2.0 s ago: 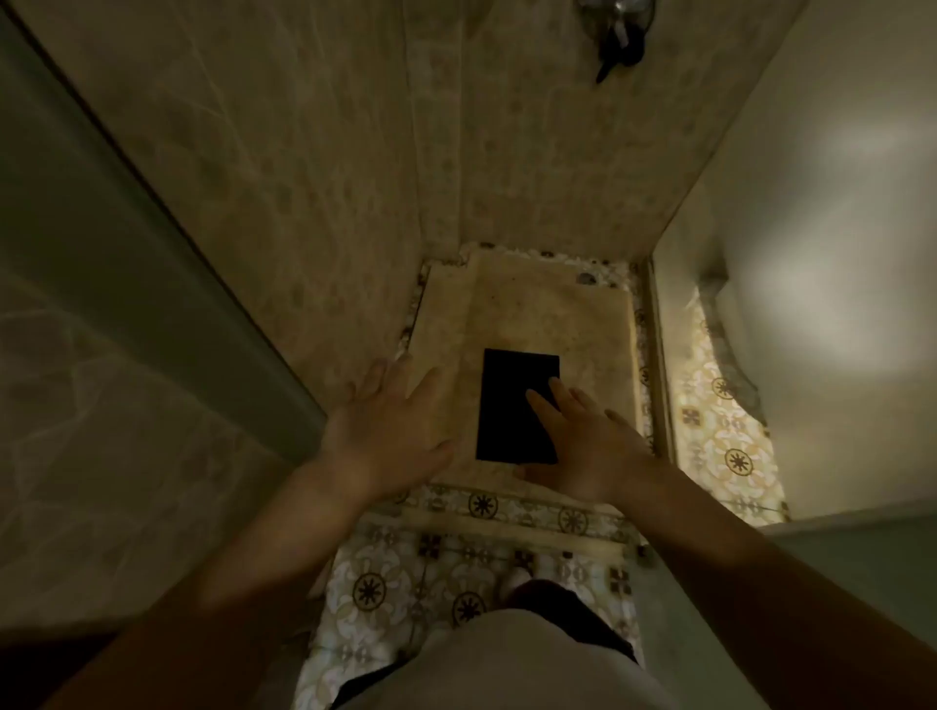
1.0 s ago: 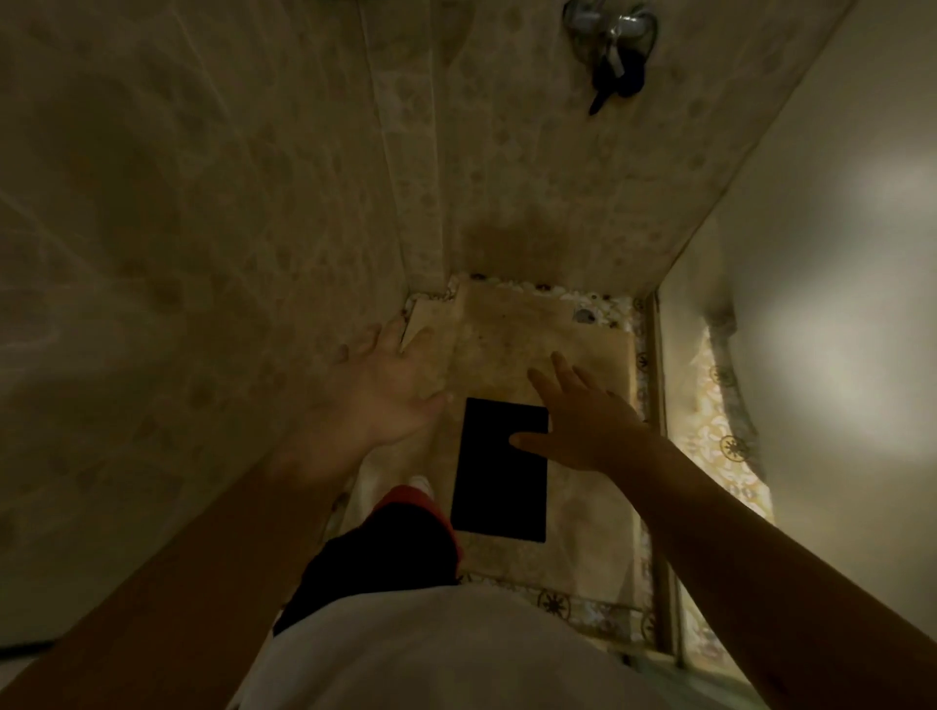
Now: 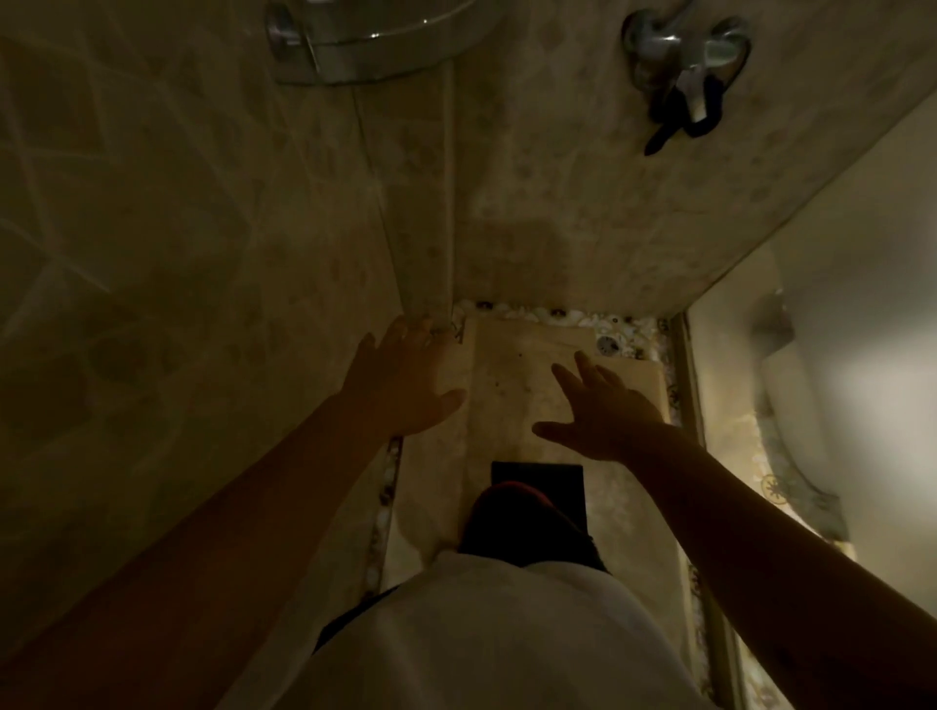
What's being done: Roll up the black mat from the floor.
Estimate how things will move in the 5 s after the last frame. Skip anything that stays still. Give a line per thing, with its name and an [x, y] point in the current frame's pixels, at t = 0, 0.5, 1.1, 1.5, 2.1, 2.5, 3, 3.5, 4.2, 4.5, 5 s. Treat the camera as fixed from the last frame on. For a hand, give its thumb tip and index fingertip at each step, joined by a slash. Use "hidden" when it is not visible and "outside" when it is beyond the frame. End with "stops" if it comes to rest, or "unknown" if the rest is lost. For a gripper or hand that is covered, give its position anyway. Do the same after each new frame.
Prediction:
left hand: [464, 385]/[449, 319] [522, 257]/[518, 209] [656, 227]/[684, 195] [686, 233]/[727, 218] [779, 285]/[833, 287] [853, 377]/[927, 405] [845, 415]/[889, 485] [783, 400]/[809, 474] [712, 410]/[736, 478] [702, 447]/[717, 512] [612, 491]/[617, 530]
right hand: [533, 427]/[555, 359] [568, 315]/[595, 275] [638, 289]/[689, 275] [646, 292]/[703, 306] [734, 347]/[785, 380] [765, 405]/[802, 461] [742, 398]/[736, 461] [681, 386]/[656, 443] [623, 401]/[605, 459] [625, 426]/[602, 478] [571, 464]/[560, 502]

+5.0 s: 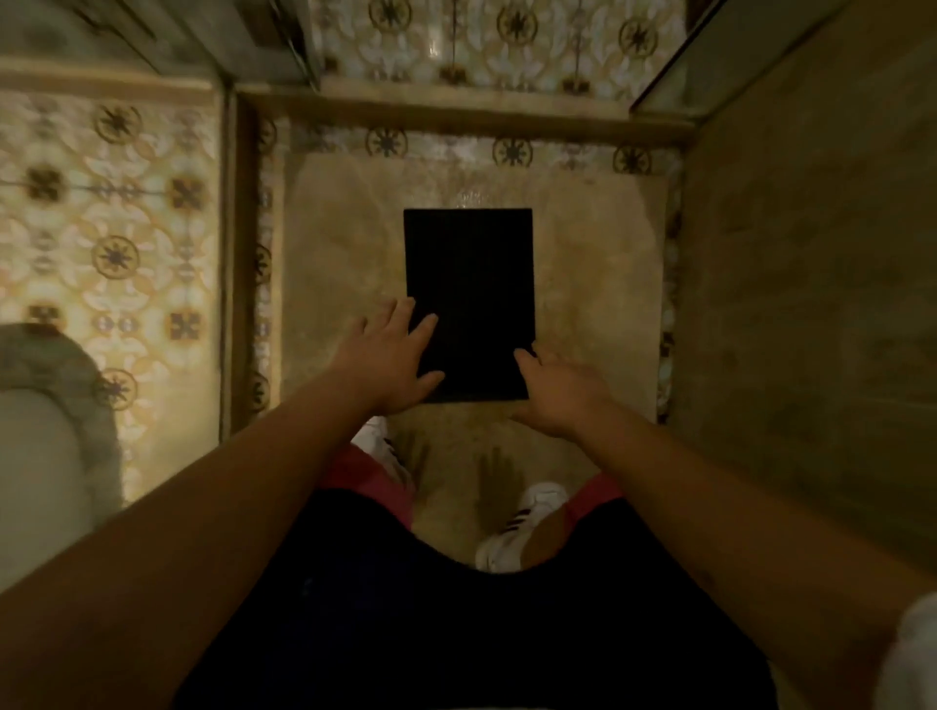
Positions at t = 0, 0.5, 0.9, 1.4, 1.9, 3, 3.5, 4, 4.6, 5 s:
left hand: [441, 369]/[430, 306] [459, 391]/[444, 364] [445, 399]/[441, 370] [442, 382]/[452, 373] [446, 385]/[453, 369] [454, 389]/[456, 367] [445, 379]/[453, 370] [450, 375]/[453, 353] [468, 370]/[445, 336] [461, 350]/[446, 327]
right hand: [505, 411]/[517, 346] [484, 402]/[486, 365] [489, 394]/[482, 363] [492, 370]/[488, 368] [498, 386]/[487, 371] [496, 387]/[490, 373] [496, 374]/[493, 368] [494, 364]/[493, 355] [488, 354]/[503, 329] [488, 348]/[503, 323]

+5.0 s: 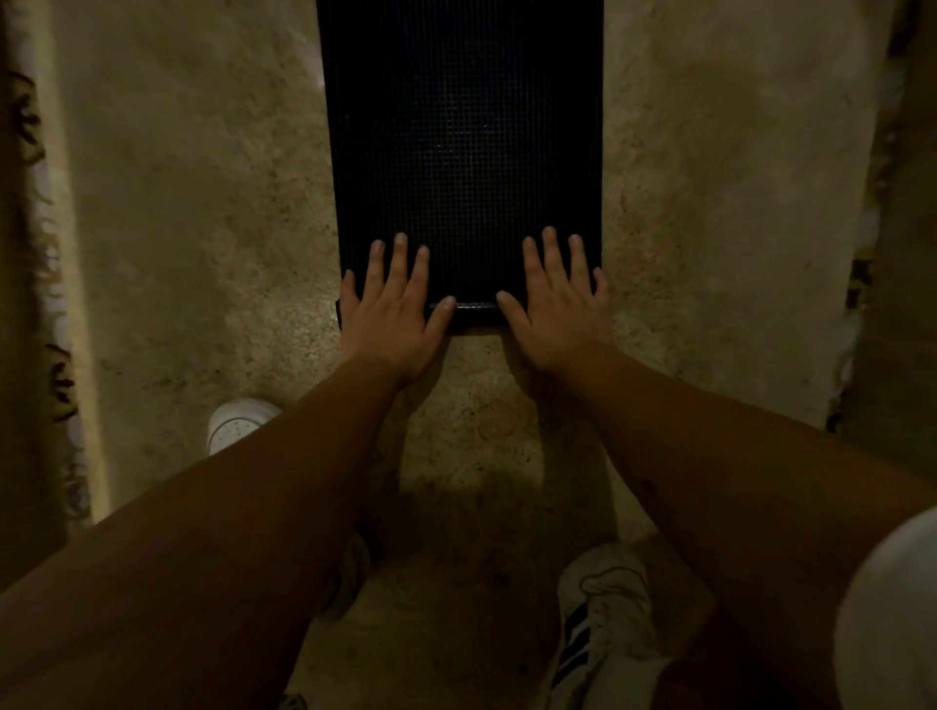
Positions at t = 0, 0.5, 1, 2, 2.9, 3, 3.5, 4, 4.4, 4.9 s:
black mat: [466, 161] [466, 151] [466, 150] [469, 130] [463, 122] [463, 123] [466, 119] [463, 114] [464, 104] [464, 86]
left hand: [448, 296]/[417, 248] [448, 284]/[422, 227] [468, 263]/[439, 211] [474, 209]/[431, 148] [464, 214]/[427, 159] [466, 208]/[432, 159] [468, 196]/[435, 135] [476, 190]/[446, 143] [484, 182]/[456, 126] [477, 113]/[440, 55]
right hand: [506, 291]/[536, 240] [487, 294]/[516, 240] [496, 271]/[529, 213] [501, 228]/[525, 179] [493, 208]/[522, 159] [493, 204]/[525, 154] [489, 192]/[521, 141] [501, 188]/[532, 137] [495, 143]/[534, 84] [492, 128]/[516, 82]

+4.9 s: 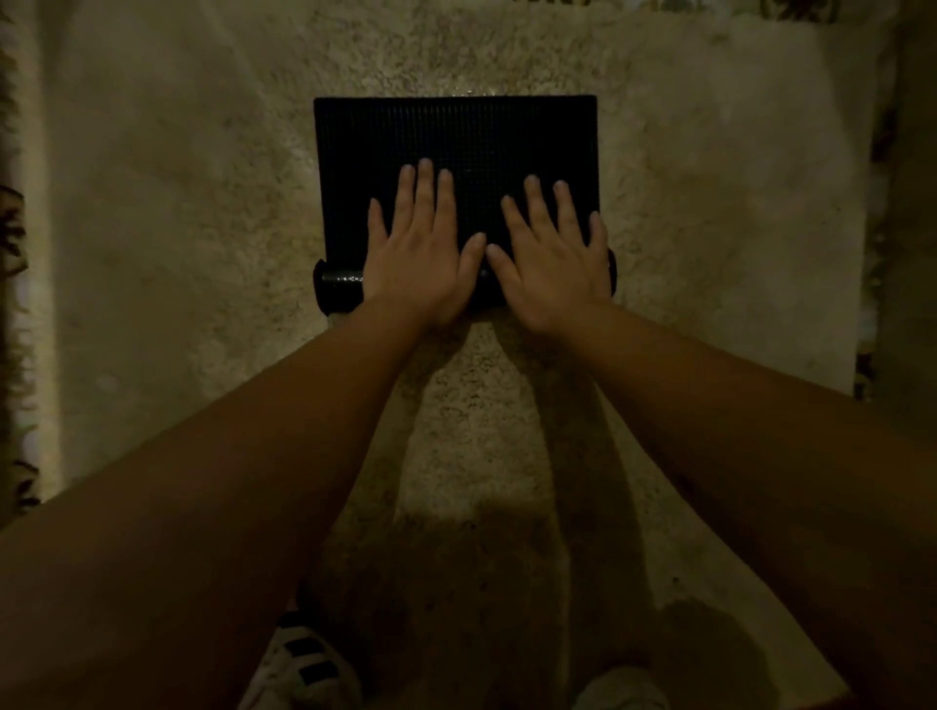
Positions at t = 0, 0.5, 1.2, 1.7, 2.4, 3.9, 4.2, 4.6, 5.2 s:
black mat: [463, 205] [461, 208] [455, 292] [457, 291] [458, 271] [458, 257] [456, 271] [447, 309] [446, 296]
left hand: [477, 232]/[438, 175] [491, 318]/[466, 214] [479, 375]/[447, 341] [476, 314]/[429, 255] [471, 276]/[444, 239] [475, 311]/[438, 240] [468, 317]/[433, 255] [465, 341]/[427, 293] [477, 241]/[427, 186]
right hand: [492, 245]/[514, 197] [495, 287]/[515, 217] [523, 354]/[502, 320] [487, 336]/[497, 290] [493, 251]/[516, 208] [517, 310]/[520, 232] [526, 309]/[514, 250] [514, 351]/[501, 289] [481, 311]/[517, 236]

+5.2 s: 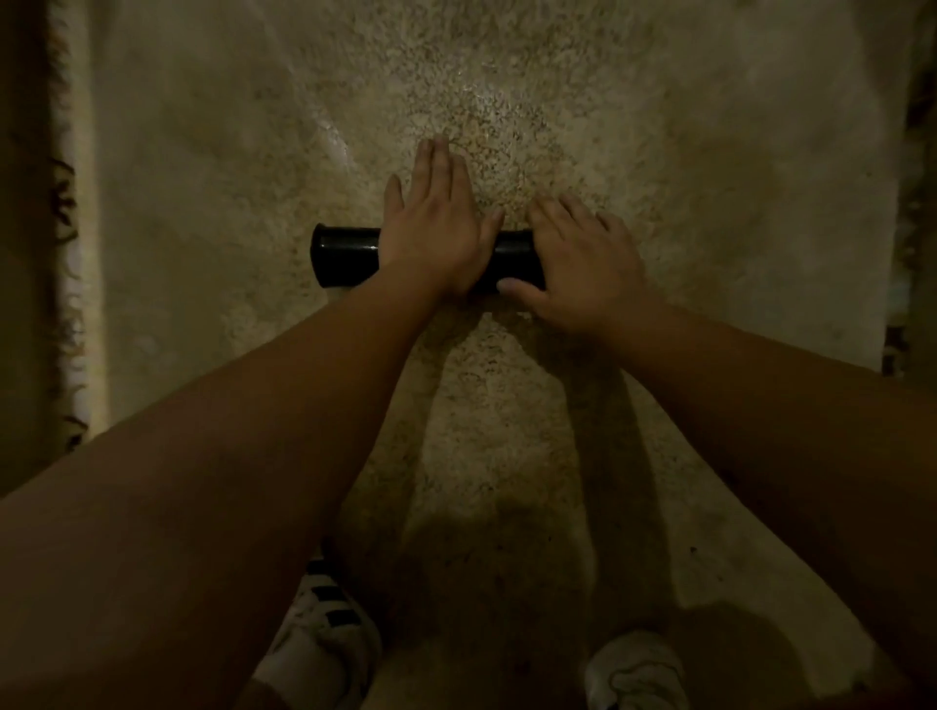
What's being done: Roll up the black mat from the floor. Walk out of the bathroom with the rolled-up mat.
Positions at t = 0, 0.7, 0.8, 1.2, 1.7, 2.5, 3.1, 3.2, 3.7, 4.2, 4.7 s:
black mat: [466, 261] [469, 240] [472, 234] [476, 209] [478, 202] [475, 148] hidden hidden hidden hidden hidden
left hand: [495, 204]/[448, 152] [506, 265]/[474, 184] [501, 262]/[478, 170] [408, 252]/[397, 162] [379, 228]/[396, 149] [306, 171]/[310, 92] unknown
right hand: [500, 272]/[535, 200] [576, 267]/[560, 208] [579, 258]/[561, 199] [571, 243]/[563, 175] [558, 241]/[574, 182] [648, 178]/[643, 105] unknown

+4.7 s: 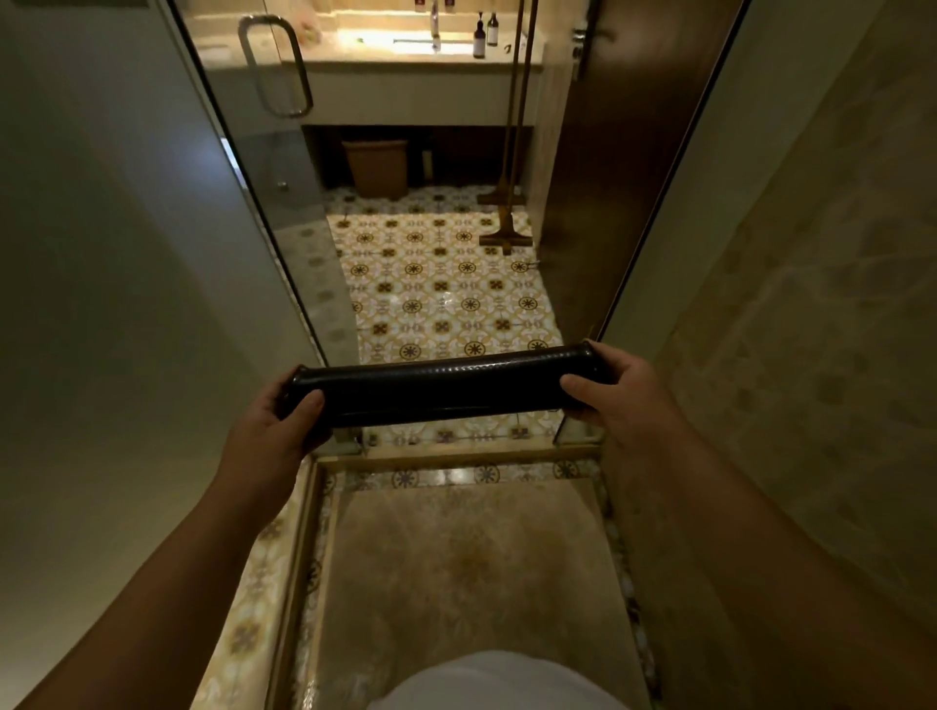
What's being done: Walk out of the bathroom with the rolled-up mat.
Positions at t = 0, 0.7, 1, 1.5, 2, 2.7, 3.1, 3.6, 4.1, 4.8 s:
black mat: [445, 386] [462, 353] [427, 307] [431, 250] [464, 189] [441, 143] [427, 133] [428, 108] [382, 101] [304, 92]
left hand: [315, 396]/[311, 366] [342, 360]/[341, 335] [327, 309]/[326, 291] [352, 244]/[342, 228] [403, 190]/[390, 185] [395, 139]/[386, 143] [382, 131]/[373, 129] [389, 108]/[379, 108] [348, 107]/[339, 109] [281, 102]/[266, 108]
right hand: [558, 383]/[569, 349] [567, 343]/[570, 313] [513, 301]/[520, 279] [503, 249]/[514, 233] [519, 187]/[522, 170] [487, 139]/[490, 126] [469, 127]/[473, 124] [463, 101]/[463, 96] [412, 90]/[409, 89] [324, 79]/[319, 78]

